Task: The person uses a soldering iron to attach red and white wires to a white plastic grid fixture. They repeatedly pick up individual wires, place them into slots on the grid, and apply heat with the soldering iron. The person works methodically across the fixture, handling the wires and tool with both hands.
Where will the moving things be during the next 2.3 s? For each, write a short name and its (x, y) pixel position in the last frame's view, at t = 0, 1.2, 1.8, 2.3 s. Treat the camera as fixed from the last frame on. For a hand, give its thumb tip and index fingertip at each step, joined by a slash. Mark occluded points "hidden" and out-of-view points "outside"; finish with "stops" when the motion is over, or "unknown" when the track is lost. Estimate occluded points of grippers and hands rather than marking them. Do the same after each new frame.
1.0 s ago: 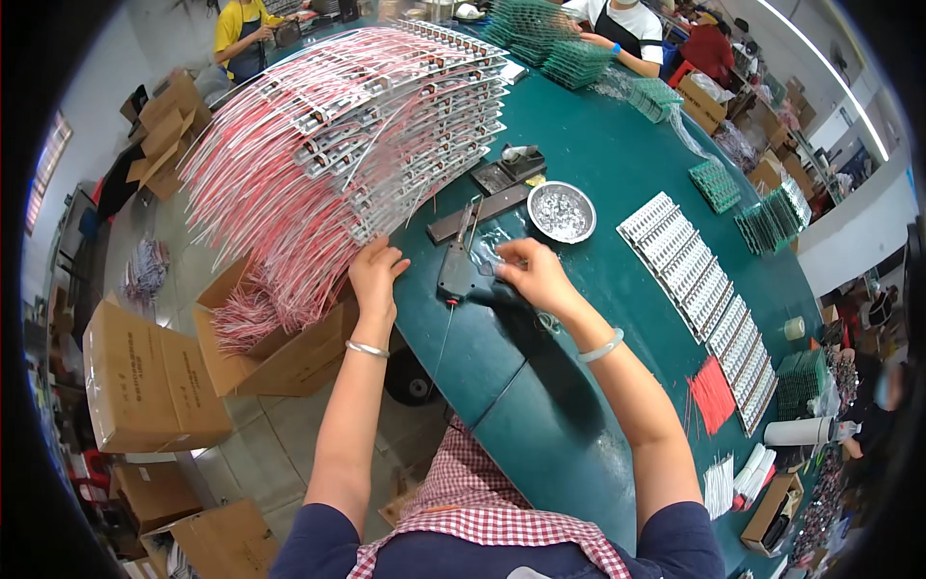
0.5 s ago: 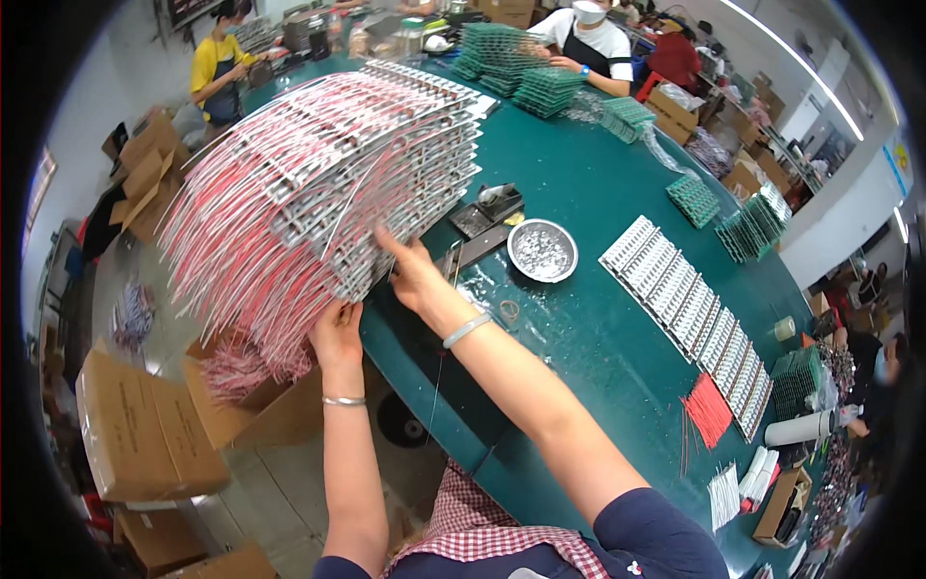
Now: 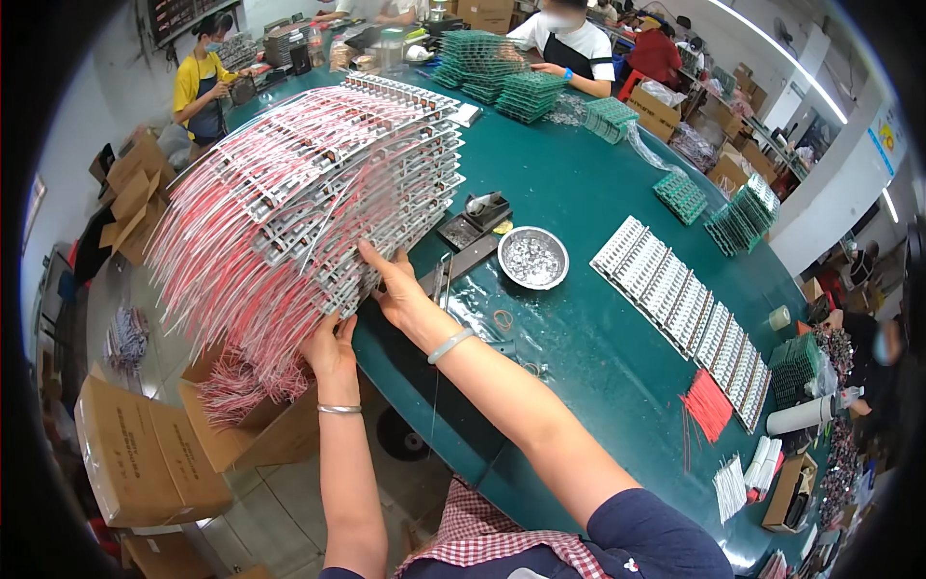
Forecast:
stack of white plastic grids with red and white wires: (320, 203) (300, 158) (301, 145) (301, 148)
left hand: (336, 308)/(310, 297) (306, 236)/(299, 231) (303, 222)/(296, 219) (306, 221)/(299, 220)
right hand: (360, 246)/(387, 236) (323, 185)/(355, 188) (321, 175)/(340, 175) (360, 116)/(393, 128)

